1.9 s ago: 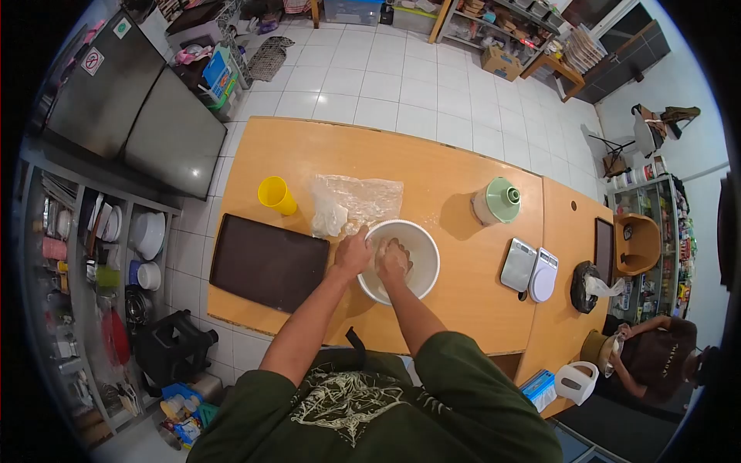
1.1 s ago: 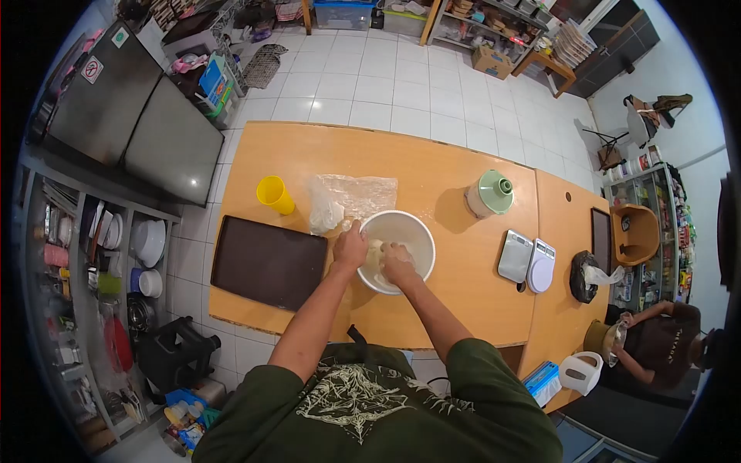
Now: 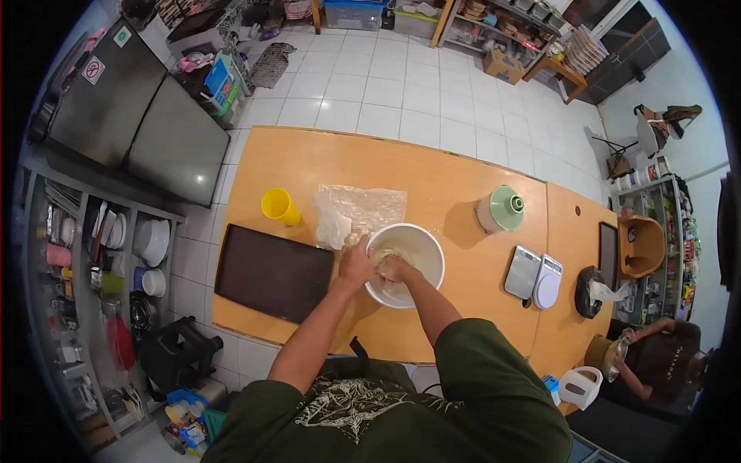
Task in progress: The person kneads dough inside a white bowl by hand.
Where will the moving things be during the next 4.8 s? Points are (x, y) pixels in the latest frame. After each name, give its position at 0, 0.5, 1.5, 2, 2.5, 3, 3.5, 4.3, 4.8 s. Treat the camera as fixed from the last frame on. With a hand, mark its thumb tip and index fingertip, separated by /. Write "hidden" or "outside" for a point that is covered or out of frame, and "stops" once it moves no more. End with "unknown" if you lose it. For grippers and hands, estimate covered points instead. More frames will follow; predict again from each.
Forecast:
lump of pale dough: (390, 260) (391, 263) (387, 280) (388, 273) (391, 273) (390, 265) (387, 258) (393, 260) (386, 261)
right hand: (374, 270)/(383, 278) (371, 272)/(373, 276) (379, 278)/(388, 279) (376, 249)/(379, 255) (392, 243)/(387, 250) (373, 269)/(382, 275) (379, 247)/(380, 258) (401, 259)/(418, 245) (379, 262)/(382, 266)

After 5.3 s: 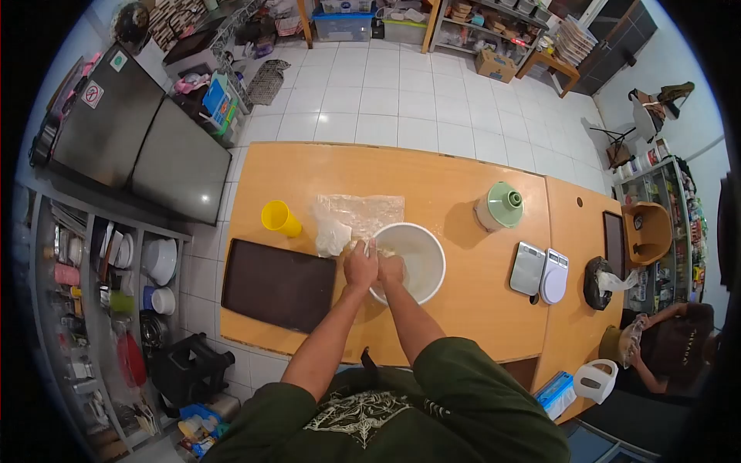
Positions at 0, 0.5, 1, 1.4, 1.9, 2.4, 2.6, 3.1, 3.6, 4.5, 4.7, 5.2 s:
lump of pale dough: (389, 263) (392, 270) (392, 276) (391, 281) (389, 279) (392, 279) (393, 280) (394, 277) (392, 274) (399, 267) (422, 272) (404, 282)
right hand: (377, 250)/(380, 259) (384, 250)/(379, 254) (379, 261)/(383, 255) (374, 277)/(383, 279) (378, 248)/(383, 253) (380, 246)/(385, 247) (377, 263)/(382, 260) (385, 260)/(393, 257) (382, 244)/(390, 240) (393, 273)/(409, 254) (409, 282)/(413, 257) (387, 288)/(398, 261)

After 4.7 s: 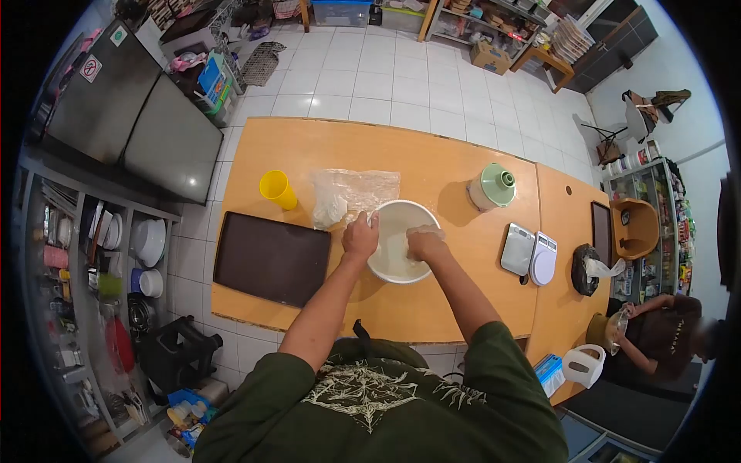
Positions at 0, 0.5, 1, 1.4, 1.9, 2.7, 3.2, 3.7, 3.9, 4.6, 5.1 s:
lump of pale dough: (418, 244) (399, 254) (399, 256) (406, 231) (420, 230) (399, 241) (401, 215) (385, 230) stops
right hand: (406, 253)/(409, 230) (383, 260)/(394, 234) (392, 258)/(404, 243) (396, 234)/(401, 227) (411, 239)/(432, 220) (387, 242)/(397, 233) (397, 234)/(404, 213) (374, 220)/(375, 228) (370, 220)/(372, 232) (386, 207)/(373, 212) (382, 226)/(388, 222)

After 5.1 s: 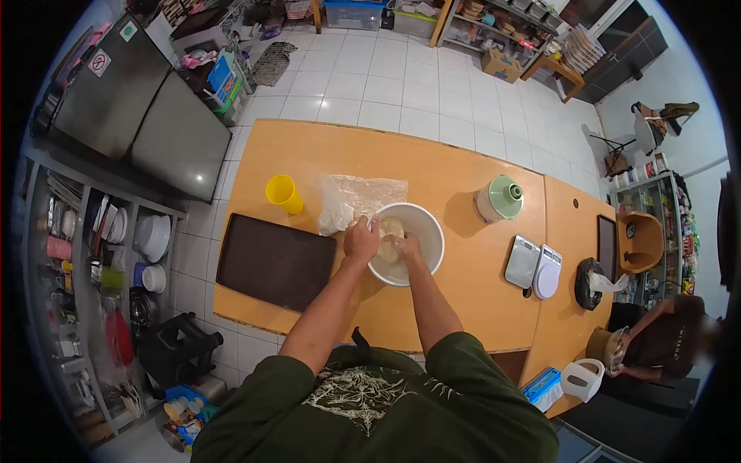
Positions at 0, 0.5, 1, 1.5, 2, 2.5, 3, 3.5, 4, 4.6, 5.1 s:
lump of pale dough: (391, 238) (419, 222) (400, 235) (397, 237) (400, 238) (398, 236) (393, 236) (415, 227) (404, 235) stops
right hand: (388, 235)/(393, 231) (414, 239)/(422, 220) (384, 223)/(380, 233) (384, 216)/(381, 230) (391, 222)/(387, 231) (399, 230)/(414, 229) (392, 232)/(401, 225) (405, 249)/(410, 229) (379, 238)/(380, 248) (383, 218)/(377, 231) (376, 251)/(384, 258)

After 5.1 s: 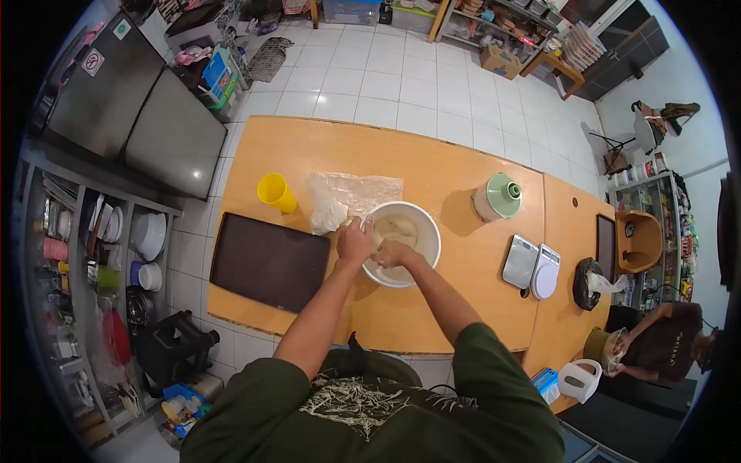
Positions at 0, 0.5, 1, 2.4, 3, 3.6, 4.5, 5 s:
lump of pale dough: (395, 237) (392, 233) (394, 233) (380, 241) (379, 249) (378, 243) (384, 255) (386, 254)
right hand: (370, 251)/(378, 258) (365, 249)/(375, 253) (372, 238)/(374, 236) (375, 221)/(369, 230) (370, 266)/(376, 264) (365, 259)/(370, 259) (361, 240)/(364, 236) (384, 213)/(383, 222)

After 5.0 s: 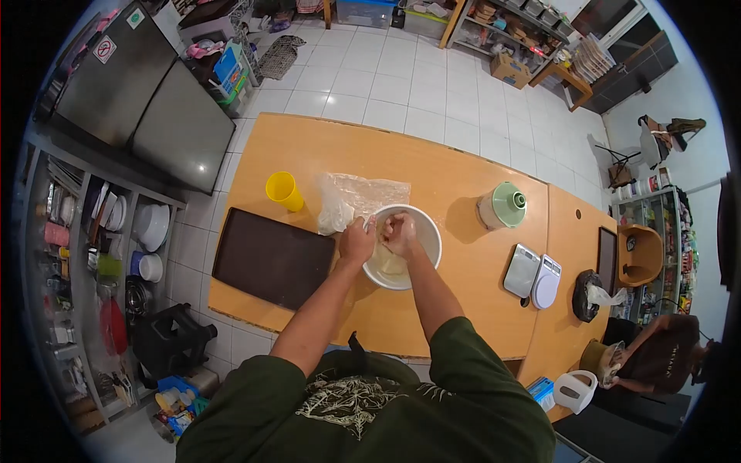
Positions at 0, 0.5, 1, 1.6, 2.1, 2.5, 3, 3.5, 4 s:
lump of pale dough: (390, 257) (383, 250) (388, 244) (389, 246) (389, 243) (392, 241) (386, 252) (383, 264) (385, 260)
right hand: (391, 216)/(389, 225) (362, 252)/(367, 258) (382, 225)/(372, 227) (372, 262)/(380, 266) (366, 257)/(371, 263) (368, 236)/(362, 244) (388, 224)/(397, 220) (370, 257)/(377, 261) (380, 231)/(386, 229)

